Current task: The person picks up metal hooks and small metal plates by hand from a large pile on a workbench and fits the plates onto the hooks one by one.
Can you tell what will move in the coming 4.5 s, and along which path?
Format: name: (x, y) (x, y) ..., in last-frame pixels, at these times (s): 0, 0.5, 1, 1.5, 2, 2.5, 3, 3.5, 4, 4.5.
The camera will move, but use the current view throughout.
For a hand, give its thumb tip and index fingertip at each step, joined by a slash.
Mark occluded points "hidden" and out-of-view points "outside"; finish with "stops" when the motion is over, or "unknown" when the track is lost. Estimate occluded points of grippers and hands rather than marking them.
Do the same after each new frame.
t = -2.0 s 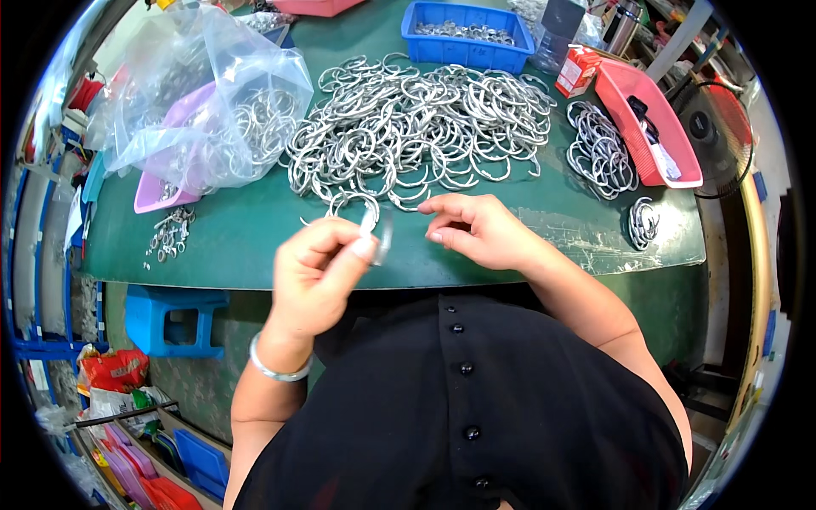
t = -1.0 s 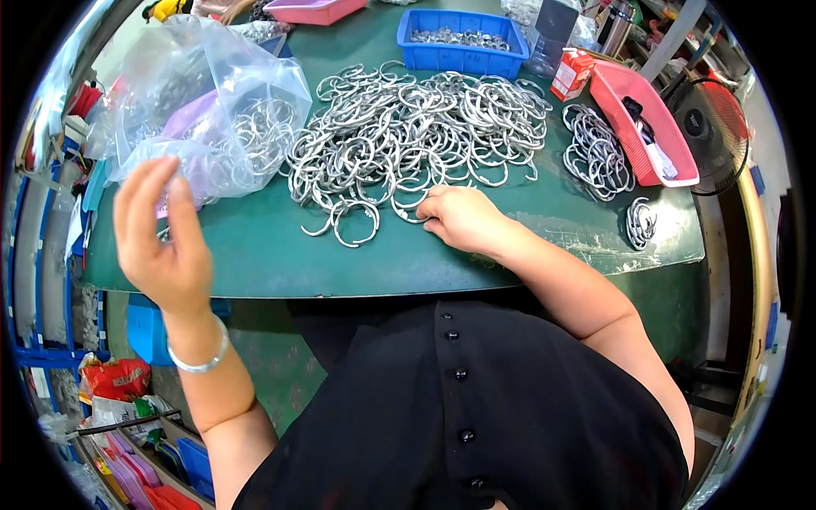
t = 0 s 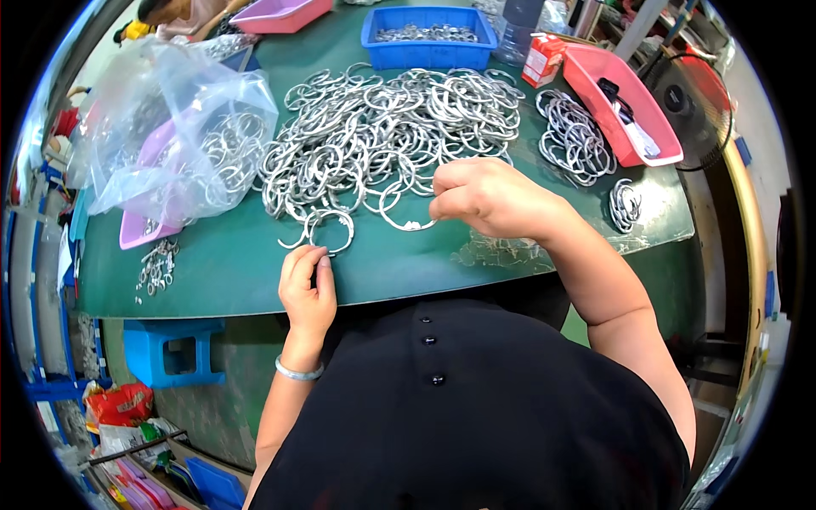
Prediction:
curved silver metal hook: (407, 210) (499, 169) (563, 148) hidden hidden hidden hidden hidden hidden hidden
curved silver metal hook: (331, 231) (331, 231) (331, 231) (330, 231) (327, 228) (322, 226) (310, 230) (333, 228) (346, 224) (351, 228)
left hand: (321, 258)/(322, 251) (320, 261)/(322, 253) (316, 259)/(310, 244) (316, 256)/(307, 242) (316, 259)/(307, 240) (318, 257)/(308, 241) (303, 266)/(308, 248) (321, 258)/(332, 240) (326, 256)/(343, 239) (319, 255)/(342, 239)
right hand: (453, 215)/(445, 212) (537, 183)/(530, 178) (568, 152)/(563, 136) (358, 228)/(369, 220) (347, 212)/(352, 216) (334, 186)/(339, 189) (328, 204)/(334, 209) (371, 207)/(370, 217) (384, 210)/(379, 212) (394, 219)/(385, 213)

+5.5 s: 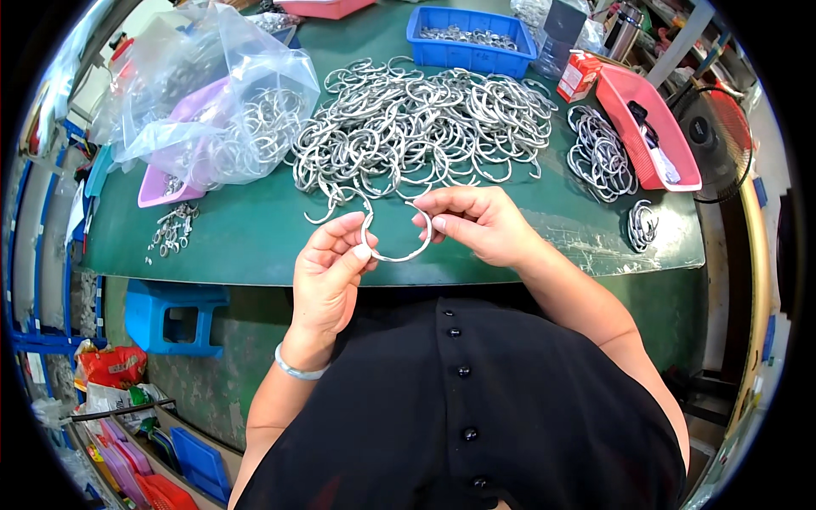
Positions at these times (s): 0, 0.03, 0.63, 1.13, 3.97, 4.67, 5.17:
curved silver metal hook: (396, 235) (397, 235) (575, 152) hidden hidden hidden hidden
left hand: (364, 246)/(360, 216) (364, 247)/(360, 216) (372, 246)/(374, 230) (374, 243)/(377, 231) unknown
right hand: (438, 220)/(417, 204) (438, 220)/(418, 204) (589, 147)/(586, 137) (569, 120)/(568, 113) (540, 106)/(542, 108) (540, 121)/(541, 121) (540, 123)/(540, 126)

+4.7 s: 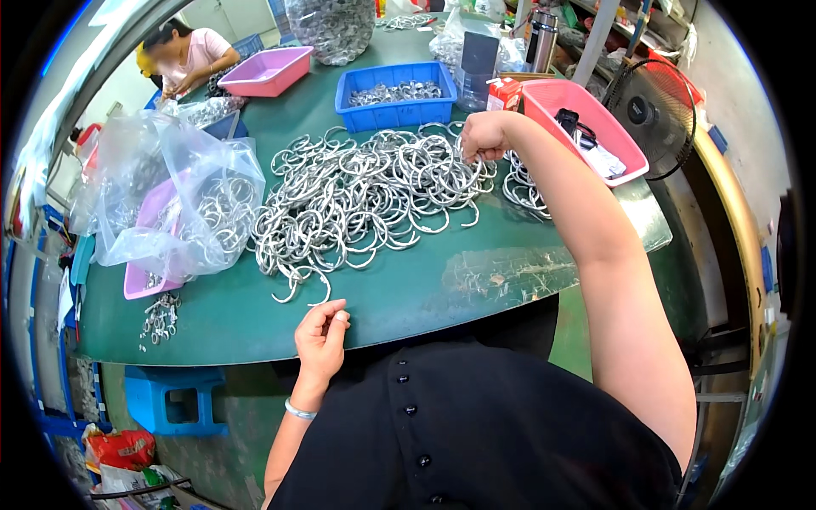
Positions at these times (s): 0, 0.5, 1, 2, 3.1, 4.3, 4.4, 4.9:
curved silver metal hook: (471, 157) (472, 163) (473, 167) (464, 184) (353, 266) (359, 274) stops
right hand: (469, 161)/(470, 161) (469, 163)/(470, 165) (471, 162)/(469, 166) (458, 180)/(460, 181) (404, 250)/(395, 247) (393, 260)/(387, 268) stops

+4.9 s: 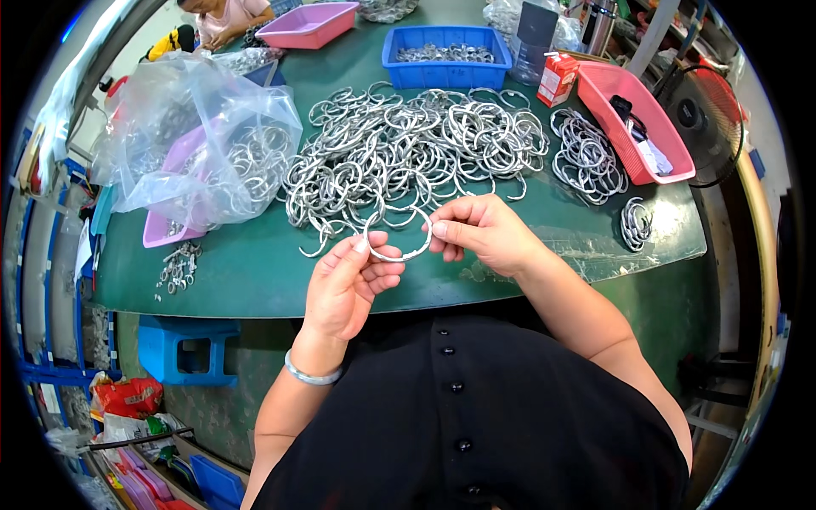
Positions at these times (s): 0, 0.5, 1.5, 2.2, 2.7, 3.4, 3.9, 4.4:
curved silver metal hook: (398, 235) (393, 243) (407, 248) (410, 248) (422, 255) (395, 250) hidden hidden
left hand: (356, 242)/(380, 237) (363, 246)/(379, 227) (383, 269)/(385, 245) unknown
right hand: (436, 226)/(428, 231) (434, 248)/(427, 237) (444, 239)/(436, 228) (439, 241)/(435, 233) (451, 234)/(442, 222) (446, 240)/(438, 228) (510, 170)/(506, 159) (536, 110)/(525, 103)

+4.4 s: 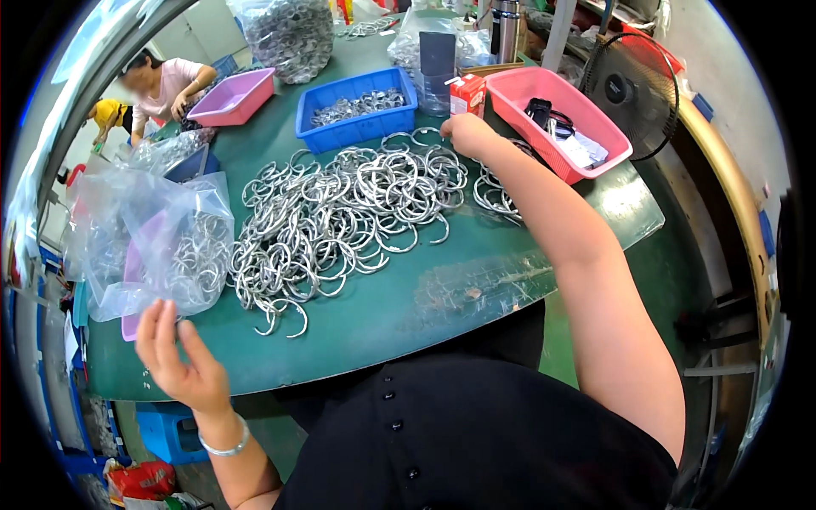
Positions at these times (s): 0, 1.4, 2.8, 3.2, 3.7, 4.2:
curved silver metal hook: (431, 136) (349, 300) (332, 303) stops
left hand: (178, 325)/(167, 302) (314, 315)/(329, 300) (301, 317)/(312, 310) (301, 317)/(311, 312) stops
right hand: (454, 140)/(442, 136) (365, 271)/(355, 266) (357, 300)/(343, 277) (358, 303)/(342, 279) (356, 306)/(341, 278) (358, 294)/(345, 281)

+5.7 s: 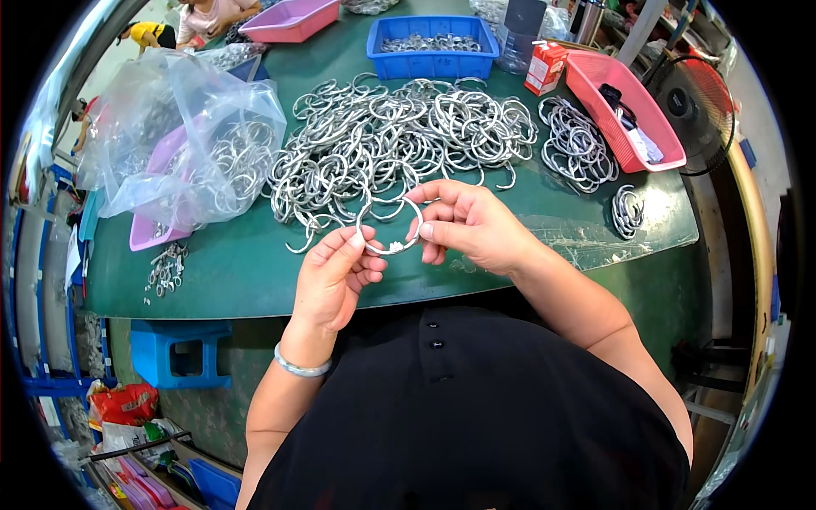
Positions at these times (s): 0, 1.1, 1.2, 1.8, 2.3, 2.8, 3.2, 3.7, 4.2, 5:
curved silver metal hook: (389, 227) (389, 240) (389, 240) (405, 236) (393, 242) (395, 244) (280, 205) hidden hidden hidden
left hand: (355, 237)/(368, 232) (356, 245)/(364, 220) (356, 246)/(364, 220) (376, 256)/(381, 236) (362, 237)/(376, 227) (371, 244)/(388, 239) (234, 215)/(240, 203) (95, 151)/(104, 148) (162, 211)/(162, 189) (292, 252)/(292, 229)
right hand: (423, 225)/(408, 202) (428, 247)/(428, 234) (429, 245)/(430, 234) (435, 232)/(433, 222) (421, 257)/(422, 244) (419, 255)/(420, 247) (473, 197)/(473, 192) (525, 114)/(524, 111) (525, 111)/(527, 107) (547, 121)/(548, 118)

